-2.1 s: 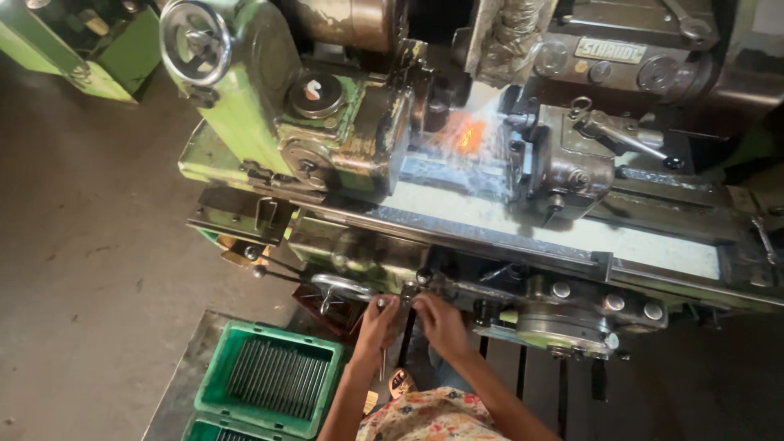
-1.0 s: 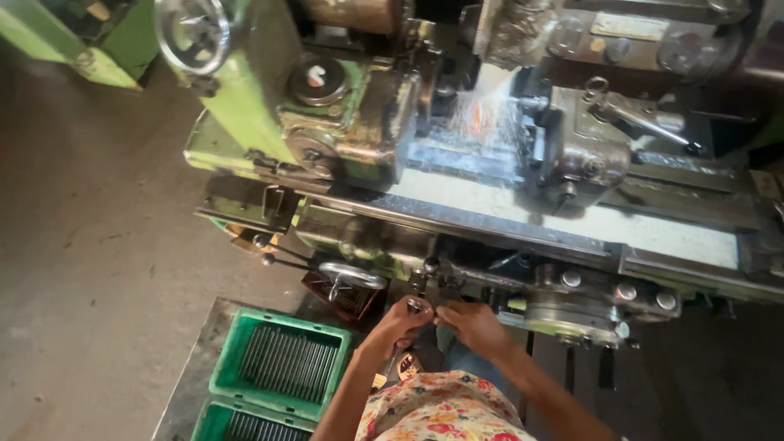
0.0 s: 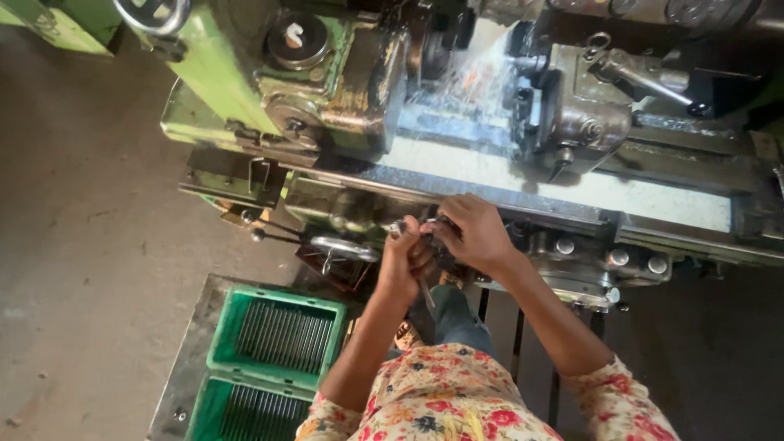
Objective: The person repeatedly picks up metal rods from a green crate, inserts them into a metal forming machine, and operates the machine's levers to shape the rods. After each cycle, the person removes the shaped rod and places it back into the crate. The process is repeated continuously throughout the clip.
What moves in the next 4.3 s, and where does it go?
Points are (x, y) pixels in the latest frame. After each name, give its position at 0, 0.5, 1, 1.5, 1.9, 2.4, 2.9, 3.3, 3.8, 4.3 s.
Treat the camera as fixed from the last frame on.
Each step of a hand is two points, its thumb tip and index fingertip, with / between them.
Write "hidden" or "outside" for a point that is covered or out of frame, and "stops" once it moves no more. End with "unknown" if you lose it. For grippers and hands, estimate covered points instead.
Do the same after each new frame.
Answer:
steel rod: (416, 272) (421, 204) (455, 176) (488, 149) (489, 107) (501, 78) (497, 73) (493, 68) (489, 69) (483, 60)
steel rod: hidden hidden (492, 45) (492, 45) (492, 45) (491, 49) (494, 63) (497, 76) (489, 74) (485, 64)
small metal clamp collar: (398, 229) (416, 167) (465, 130) (503, 103) (473, 73) (466, 63) (469, 61) (473, 59) (466, 58) (460, 49)
small metal clamp collar: hidden hidden hidden (461, 41) (461, 41) (457, 44) (459, 60) (460, 75) (452, 76) (449, 64)
small metal wrench: (434, 223) (460, 174) (501, 138) hidden hidden hidden hidden hidden hidden hidden
left hand: (412, 219)/(408, 243) (438, 171)/(438, 181) (481, 129)/(468, 154) (523, 103)/(507, 122) (492, 64)/(490, 73) (490, 32)/(490, 39) unknown
right hand: (431, 228)/(447, 219) (444, 170)/(482, 178) (508, 143)/(520, 163) (642, 118)/(629, 146) (677, 107)/(706, 115) (684, 115)/(700, 113) (674, 136)/(687, 130) (695, 111)/(706, 109) stops

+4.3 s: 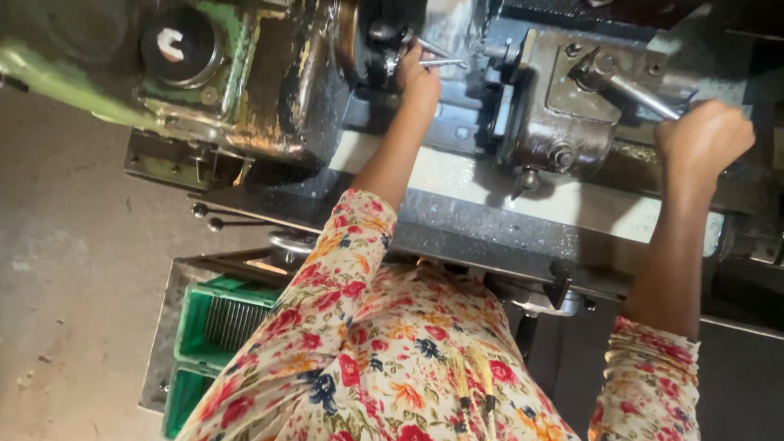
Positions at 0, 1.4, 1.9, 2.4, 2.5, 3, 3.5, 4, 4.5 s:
steel rod: (434, 62) hidden hidden hidden (424, 64) (394, 93) (243, 252) (294, 275) (288, 322)
small metal clamp collar: (408, 37) hidden hidden hidden hidden (392, 38) hidden hidden hidden
small metal clamp collar: (391, 61) hidden hidden hidden (374, 72) (362, 62) (246, 248) (295, 273) (288, 321)
chrome tailstock lever with black knob: (642, 97) (631, 108) (625, 121) (636, 103) (635, 105) (639, 111) stops
right hand: (683, 128)/(693, 125) (659, 150)/(669, 146) (653, 148)/(660, 145) (673, 135)/(685, 126) (674, 135)/(708, 125) (544, 285)/(551, 267) (458, 252)/(466, 246) (357, 252)/(352, 262) (352, 276)/(353, 293)

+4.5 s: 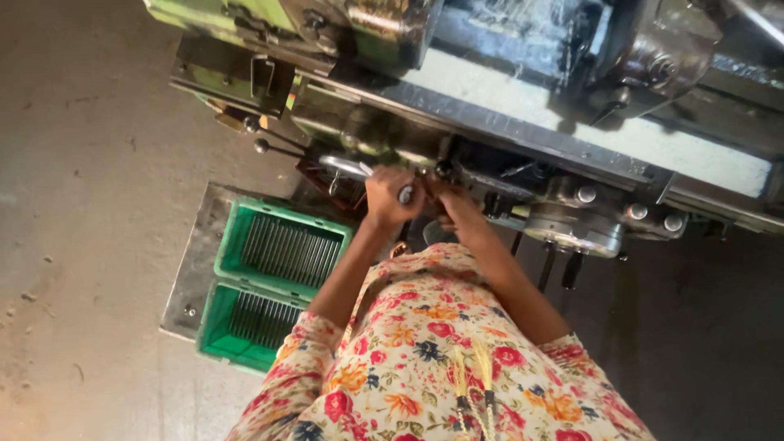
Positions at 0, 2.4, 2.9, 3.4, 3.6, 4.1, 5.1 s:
steel rod: hidden hidden (461, 157) (425, 193) (422, 202) (408, 218) (387, 242)
small metal clamp collar: (405, 194) (491, 231) (461, 156) (432, 186) (427, 198) (413, 200) (392, 204)
small metal wrench: hidden (501, 232) (470, 159) (451, 190) (452, 197) (439, 201) (416, 209)
right hand: (433, 185)/(432, 201) (497, 227)/(506, 225) (472, 162)/(480, 159) (465, 185)/(460, 187) (461, 194)/(451, 200) (453, 228)/(463, 239) (426, 216)/(419, 205)

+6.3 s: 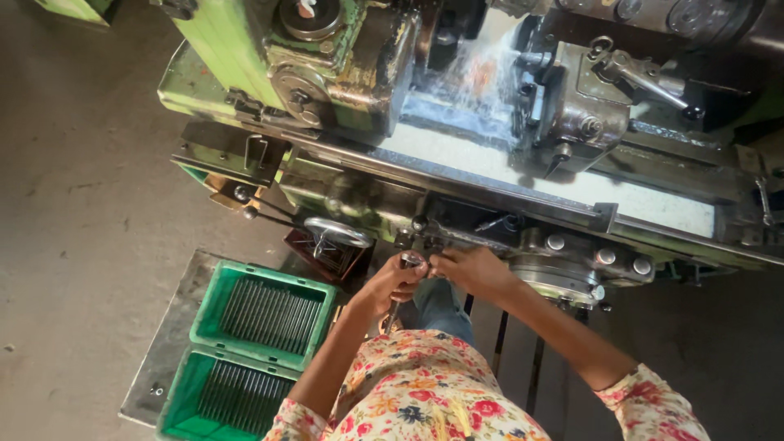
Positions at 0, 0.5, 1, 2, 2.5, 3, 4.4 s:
steel rod: hidden hidden hidden (505, 29) (505, 29) (502, 35) (500, 67)
steel rod: (397, 300) (428, 268) (426, 199) (481, 126) (484, 85) (500, 62) (499, 63)
small metal clamp collar: hidden hidden hidden hidden hidden (453, 48) (452, 75)
small metal clamp collar: (410, 260) (417, 222) (416, 163) (497, 100) (468, 57) (460, 62) (471, 55)
small metal wrench: (432, 267) (455, 218) (455, 169) (572, 157) hidden hidden hidden
left hand: (426, 267)/(425, 270) (436, 221)/(426, 233) (438, 171)/(435, 182) (511, 101)/(494, 123) (495, 56)/(486, 57) (485, 32)/(480, 38) (479, 45)/(473, 48)
right hand: (438, 274)/(433, 259) (452, 228)/(475, 214) (469, 165)/(486, 172) (571, 145)/(577, 156) (646, 123)/(683, 124) (668, 129)/(685, 130) (678, 118)/(691, 117)

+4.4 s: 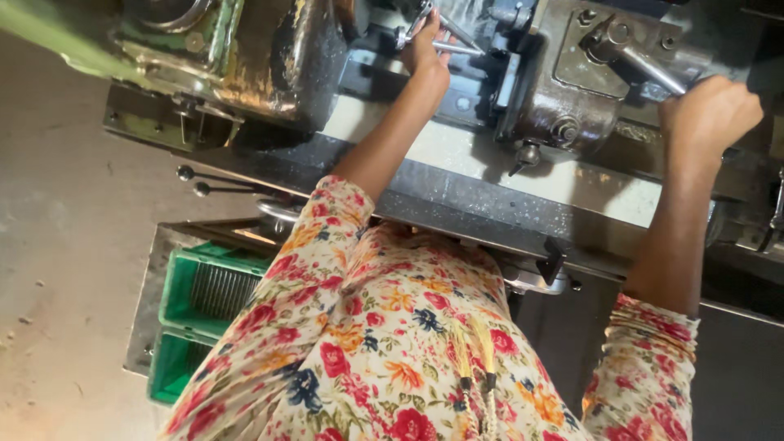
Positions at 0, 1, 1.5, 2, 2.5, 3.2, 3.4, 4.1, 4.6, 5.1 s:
steel rod: (450, 48) (444, 17) (438, 12) (437, 11) (359, 43) (212, 245) (270, 229) (269, 262) (269, 283) (294, 307)
steel rod: (456, 31) (447, 1) (448, 3) (451, 2) (451, 1) hidden hidden hidden hidden hidden
small metal clamp collar: (403, 38) (396, 27) (392, 29) (380, 29) (367, 28) (223, 236) (286, 218) (295, 239) (296, 257) (302, 254)
small metal clamp collar: (426, 9) outside outside hidden hidden hidden hidden hidden hidden hidden
chrome tailstock lever with black knob: (654, 70) (655, 67) (637, 78) (642, 72) (648, 77) (648, 77) (648, 77) hidden hidden hidden
left hand: outside outside outside outside (383, 49)/(380, 44) (239, 220)/(239, 223) (302, 205)/(303, 205) (317, 230)/(311, 233) (309, 242)/(304, 250) (288, 229)/(307, 254)
right hand: (684, 101)/(700, 102) (687, 103)/(703, 106) (663, 115)/(681, 120) (674, 112)/(687, 111) (643, 293)/(634, 288) (435, 228)/(430, 230) (377, 212)/(371, 215) (341, 225)/(339, 239) (321, 236)/(324, 246) (295, 262)/(302, 251)

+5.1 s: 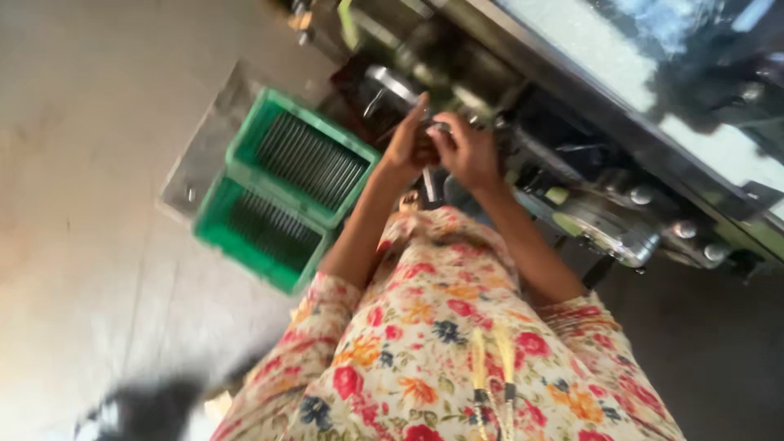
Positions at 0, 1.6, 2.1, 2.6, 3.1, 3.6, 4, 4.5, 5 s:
steel rod: hidden hidden hidden (475, 134) (458, 172) (452, 162) (463, 161) (426, 137) (399, 171)
small metal clamp collar: (431, 127) (566, 236) (533, 212) (481, 109) (474, 123) (464, 148) (469, 156) (439, 143) (416, 132)
small metal wrench: hidden hidden (544, 213) (501, 114) (496, 133) (481, 161) (498, 170) (469, 159) (441, 149)
right hand: (430, 130)/(441, 121) (565, 227)/(573, 225) (540, 205)/(545, 203) (496, 111)/(502, 108) (486, 133)/(493, 129) (476, 164)/(487, 157) (510, 174)/(498, 170) (491, 150)/(477, 165) (441, 157)/(447, 143)

